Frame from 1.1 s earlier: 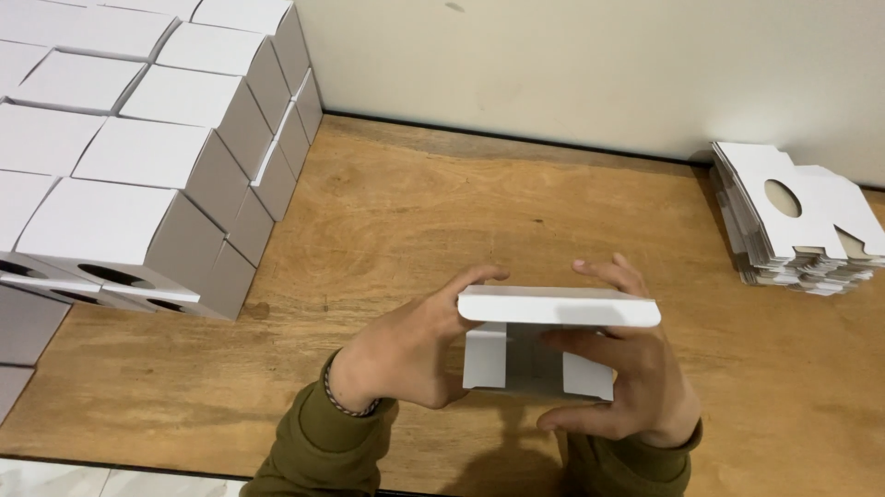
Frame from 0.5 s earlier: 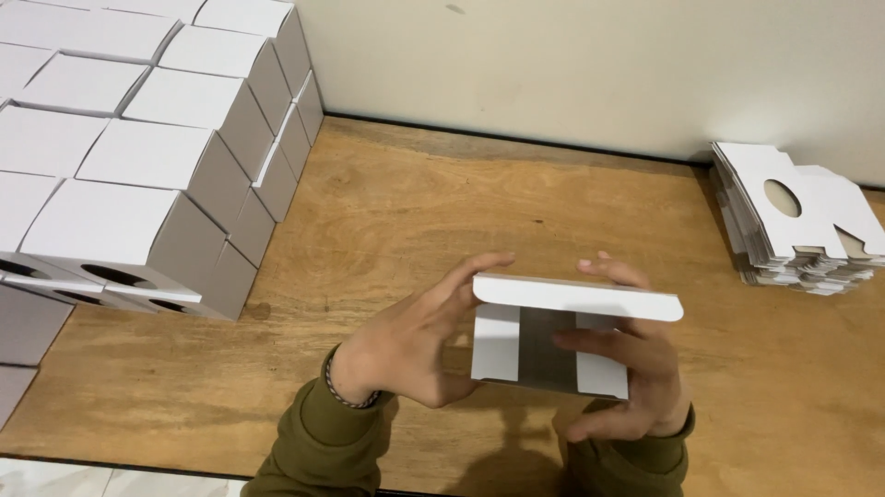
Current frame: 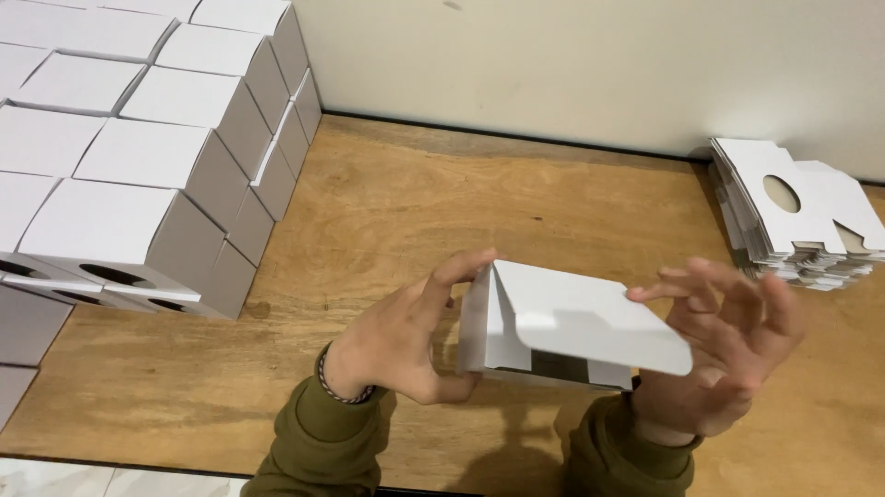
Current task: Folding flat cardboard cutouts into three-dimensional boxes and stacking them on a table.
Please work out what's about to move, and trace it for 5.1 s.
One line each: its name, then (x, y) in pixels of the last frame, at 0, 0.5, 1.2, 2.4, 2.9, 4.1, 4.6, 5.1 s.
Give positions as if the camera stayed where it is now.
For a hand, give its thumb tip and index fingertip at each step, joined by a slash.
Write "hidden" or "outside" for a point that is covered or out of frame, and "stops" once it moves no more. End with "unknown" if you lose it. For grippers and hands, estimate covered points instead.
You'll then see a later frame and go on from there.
white cardboard box with oval window: (560, 329) (552, 324) (531, 258) (506, 283) (499, 298) (542, 343) (583, 325) (550, 275)
left hand: (475, 374)/(486, 252) (471, 377)/(493, 256) (463, 295)/(462, 219) (521, 363)/(505, 248) (503, 377)/(518, 259) (482, 424)/(512, 294) (477, 305)/(479, 253) (478, 328)/(456, 246)
right hand: (747, 383)/(772, 278) (642, 375)/(628, 340) (594, 325)/(602, 307) (551, 324)/(565, 350) (540, 310)/(546, 273) (626, 344)/(623, 288) (631, 352)/(636, 245) (595, 357)/(645, 263)

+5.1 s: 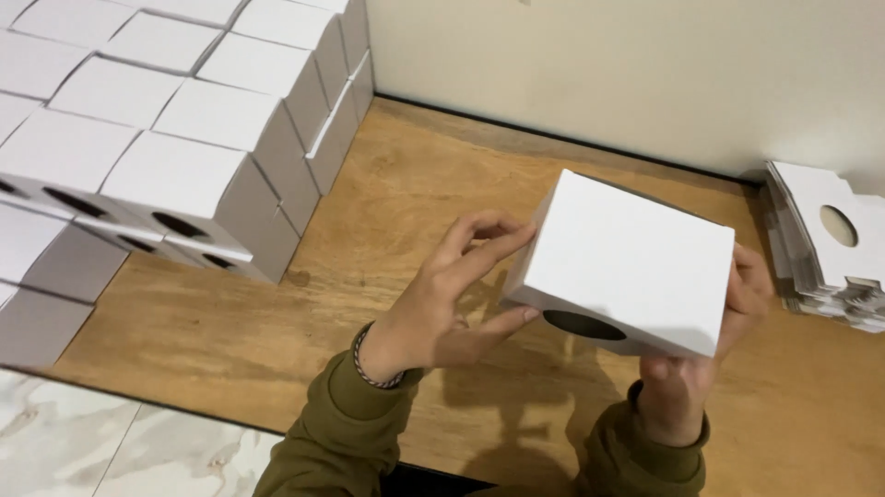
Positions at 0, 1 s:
white cardboard box with oval window: (622, 269) (154, 318)
left hand: (535, 314)/(531, 228) (131, 350)/(97, 334)
right hand: (662, 355)/(721, 270) (197, 373)/(195, 283)

